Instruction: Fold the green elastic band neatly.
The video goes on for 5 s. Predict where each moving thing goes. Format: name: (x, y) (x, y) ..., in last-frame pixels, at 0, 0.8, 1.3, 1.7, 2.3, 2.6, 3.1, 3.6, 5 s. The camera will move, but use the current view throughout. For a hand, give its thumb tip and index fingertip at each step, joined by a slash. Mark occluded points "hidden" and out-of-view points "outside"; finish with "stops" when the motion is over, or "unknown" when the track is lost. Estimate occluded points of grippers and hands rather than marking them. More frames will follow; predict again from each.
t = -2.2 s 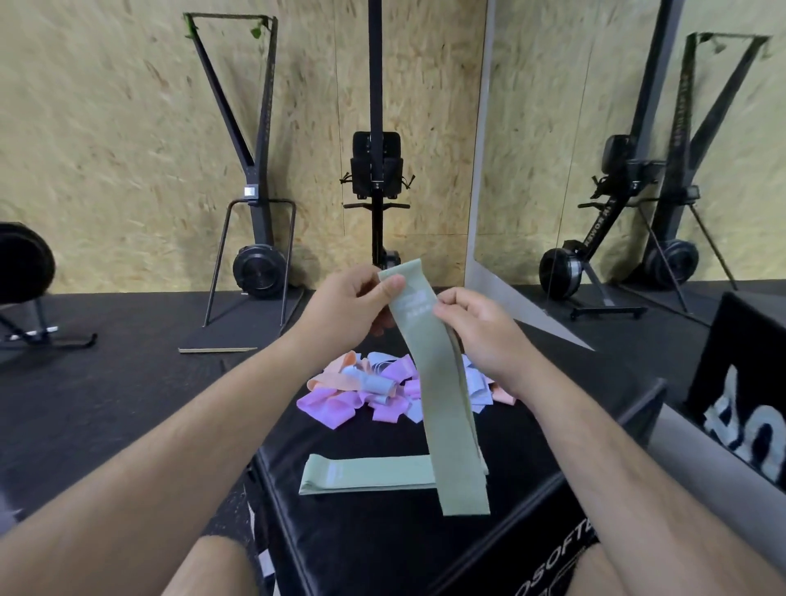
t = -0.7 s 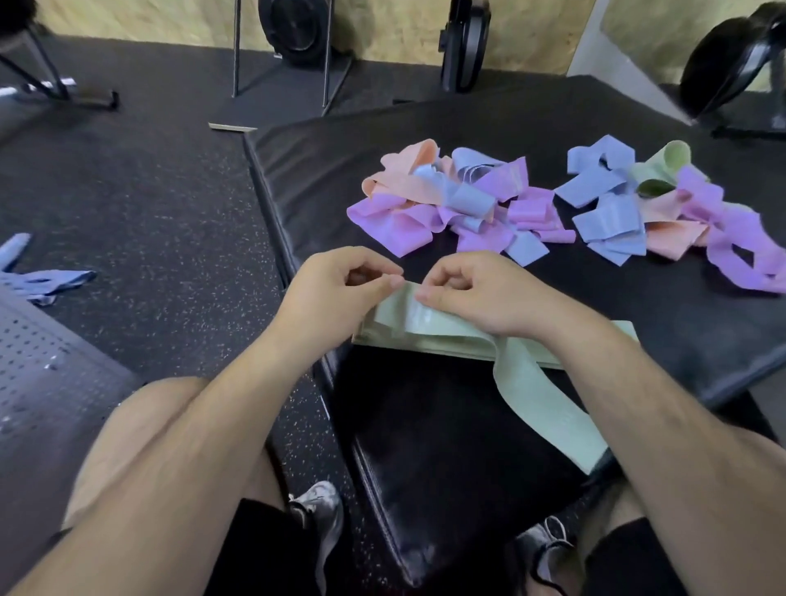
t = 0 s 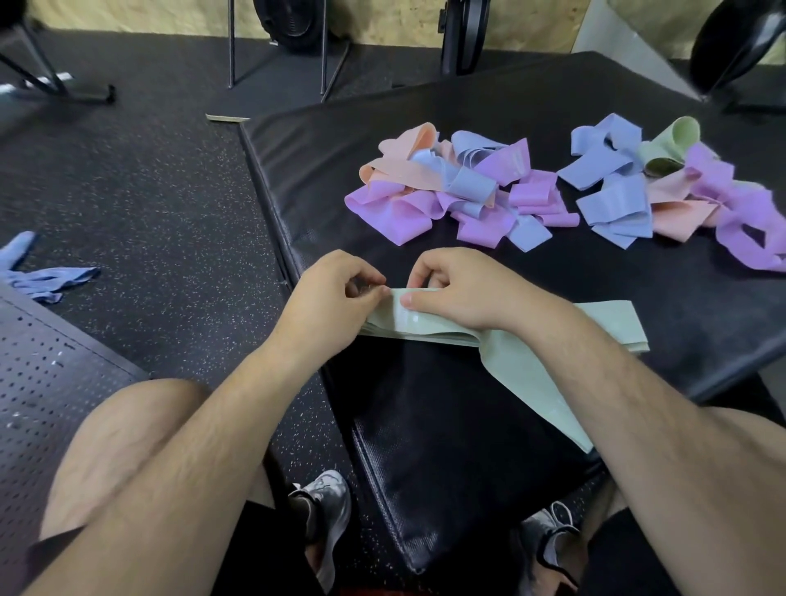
green elastic band: (501, 350) (514, 345) (512, 351) (516, 345) (520, 333) (506, 323) (505, 333) (488, 322) (499, 323)
left hand: (383, 287)/(385, 285) (359, 296)/(410, 288) (390, 288)/(410, 281) (415, 316)/(422, 309) (418, 320)/(434, 304) (416, 320)/(434, 307) (498, 349)/(471, 310) (500, 351)/(481, 311) (564, 355)/(538, 324)
right hand: (402, 300)/(416, 296) (422, 305)/(442, 302) (421, 305)/(442, 305) (430, 314)/(450, 308) (452, 316)/(488, 319) (475, 307)/(501, 309) (475, 309)/(495, 311) (502, 315)/(523, 319) (568, 321)/(582, 317)

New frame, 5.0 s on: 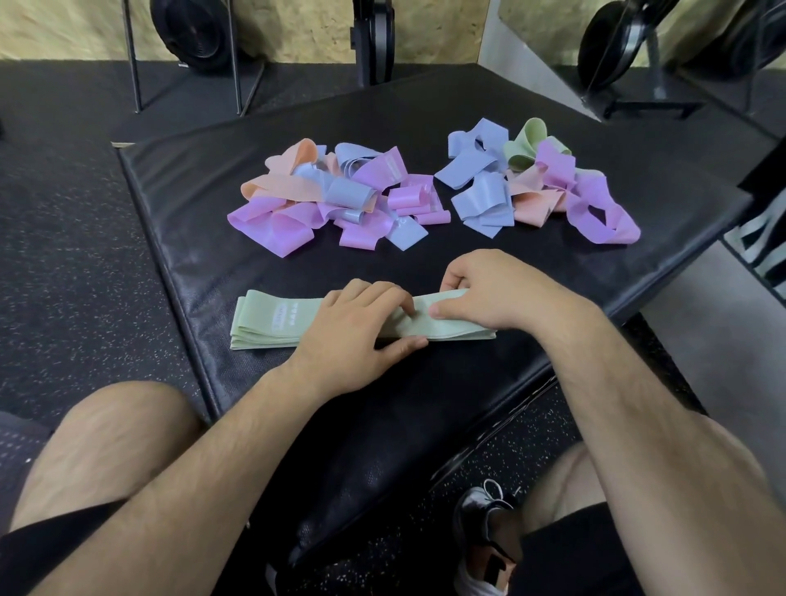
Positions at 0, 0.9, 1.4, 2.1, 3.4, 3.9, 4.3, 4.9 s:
green elastic band: (378, 318) (357, 321) (355, 321) (371, 321) stops
green elastic band: (527, 143) (527, 143) (527, 143) (527, 143) (492, 126) (467, 92) (423, 56) (406, 29)
left hand: (425, 338)/(407, 313) (476, 340)/(451, 315) (468, 323)/(454, 317) (513, 222)/(516, 204) (480, 72)/(493, 81) outside outside unknown
right hand: (430, 308)/(444, 303) (471, 313)/(470, 295) (471, 315)/(470, 308) (540, 211)/(520, 191) (532, 157)/(524, 134) (472, 129)/(498, 66) outside unknown

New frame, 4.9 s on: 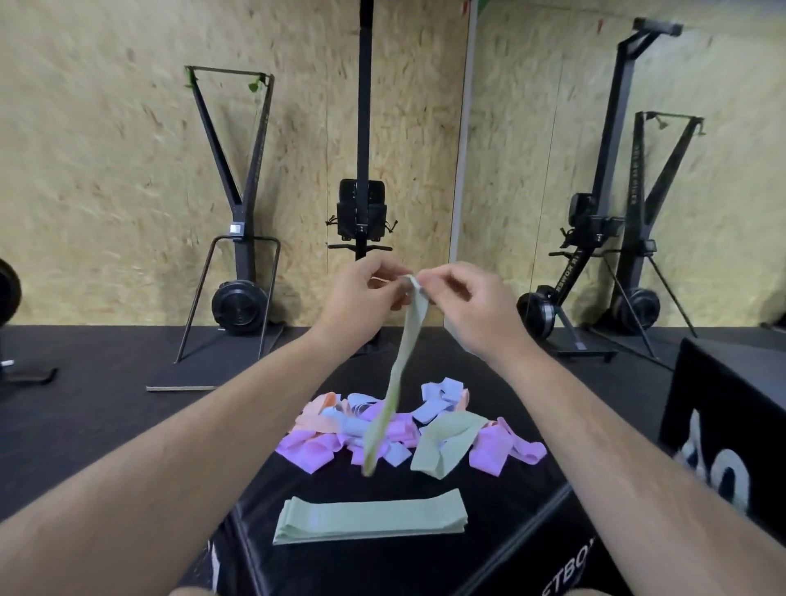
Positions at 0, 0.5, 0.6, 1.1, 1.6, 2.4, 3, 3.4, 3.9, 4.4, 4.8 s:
green elastic band: (395, 375) (451, 465) (431, 483) (394, 515) (389, 519) (396, 535) (390, 535) (392, 537) (390, 516) (380, 520) (380, 519)
left hand: (405, 284)/(405, 280) (370, 392)/(368, 384) (360, 425)/(360, 412) (319, 479)/(316, 469) (307, 492)/(309, 486) (298, 503)/(310, 499) (291, 504)/(307, 503) (324, 512)/(330, 515) (321, 511)/(330, 511) (320, 512)/(328, 514) (355, 517)/(358, 514)
right hand: (429, 272)/(417, 284) (372, 396)/(385, 414) (363, 427)/(380, 443) (338, 483)/(350, 493) (328, 499)/(339, 497) (327, 509)/(341, 503) (336, 513)/(344, 504) (340, 512)/(343, 504) (353, 502)/(379, 500) (367, 504)/(387, 502) (366, 508)/(386, 507)

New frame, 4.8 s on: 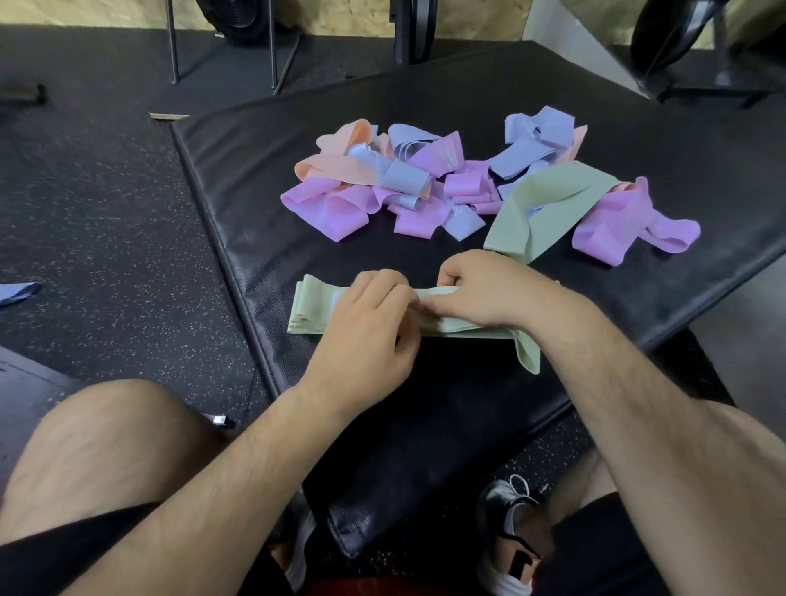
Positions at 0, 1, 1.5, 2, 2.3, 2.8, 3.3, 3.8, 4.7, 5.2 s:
green elastic band: (436, 312) (437, 307) (413, 307) (415, 305) (414, 306) (404, 305) (413, 306) (427, 313) stops
green elastic band: (547, 205) (547, 205) (547, 205) (547, 205) (547, 205) (547, 205) (547, 205) (547, 205) (600, 139) (594, 146)
left hand: (401, 314)/(406, 310) (419, 321)/(415, 312) (476, 333)/(475, 318) (498, 333)/(480, 317) (496, 331)/(479, 315) (514, 340)/(504, 304) (528, 320)/(515, 295) (503, 255)/(515, 236) outside unknown
right hand: (417, 302)/(447, 302) (480, 299)/(503, 293) (481, 291)/(499, 294) (536, 296)/(530, 274) (538, 299)/(535, 285) (527, 343)/(521, 292) (540, 311)/(525, 274) (562, 253)/(541, 238) outside outside

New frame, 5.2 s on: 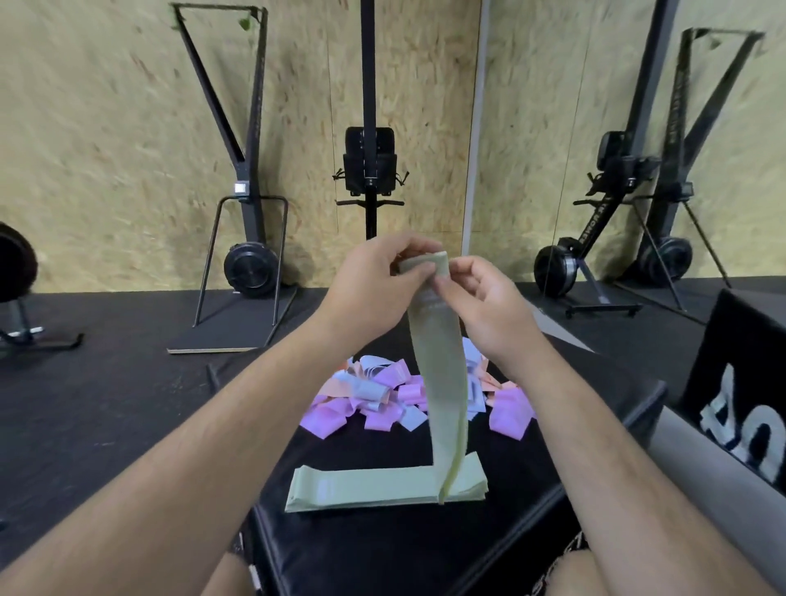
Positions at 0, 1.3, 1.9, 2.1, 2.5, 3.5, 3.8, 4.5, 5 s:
green elastic band: (442, 375) (407, 478) (409, 494) (407, 493) (405, 494) (402, 490) (394, 485) stops
left hand: (426, 262)/(439, 251) (309, 460)/(313, 455) (305, 471)/(311, 461) (305, 472)/(307, 455) (334, 493)/(340, 490) (329, 509)/(353, 487) (330, 507)/(350, 488) (397, 478)/(389, 482) (399, 482)/(394, 476)
right hand: (436, 275)/(433, 275) (352, 464)/(363, 468) (345, 476)/(363, 472) (346, 478)/(363, 472) (340, 476)/(362, 473) (379, 474)/(397, 471) (390, 474)/(407, 469) (408, 472)/(418, 475) (416, 467)/(427, 466)

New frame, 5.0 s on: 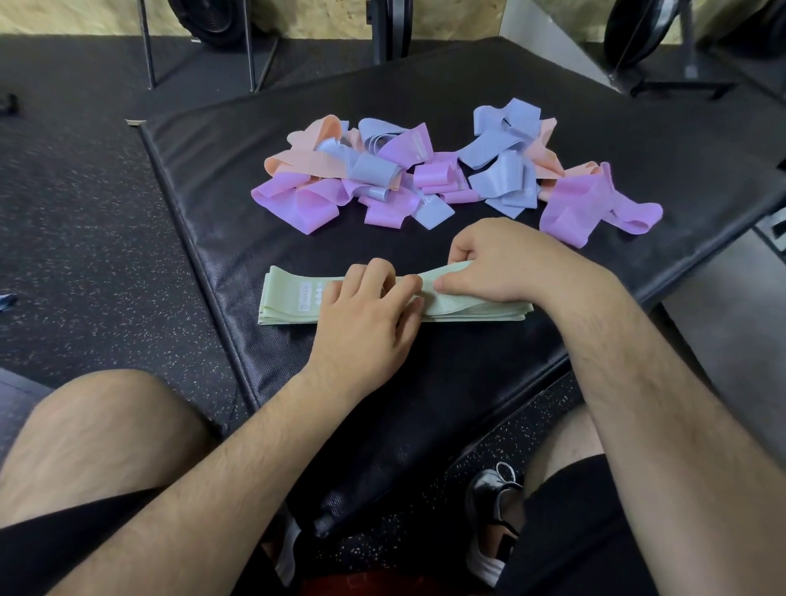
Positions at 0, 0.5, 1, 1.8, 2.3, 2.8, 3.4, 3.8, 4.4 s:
green elastic band: (399, 292) (399, 295) (389, 295) (388, 296) (388, 293) (389, 294) (386, 311) (421, 315) (396, 314)
stack of green elastic bands: (405, 315) (405, 315) (405, 315) (405, 315) (405, 315) (397, 305) (393, 324) (424, 327) (395, 324)
left hand: (411, 298)/(405, 290) (410, 299)/(404, 292) (474, 298)/(469, 293) (475, 303)/(480, 295) (477, 285)/(475, 252) (478, 296)/(469, 269) (459, 319)/(443, 291) (359, 337)/(332, 301) (290, 343)/(274, 324)
right hand: (438, 281)/(454, 280) (482, 276)/(488, 274) (502, 275)/(501, 268) (512, 286)/(503, 261) (510, 288)/(491, 258) (518, 295)/(490, 270) (491, 319)/(492, 305) (495, 327)/(497, 318) (493, 328)/(489, 317)

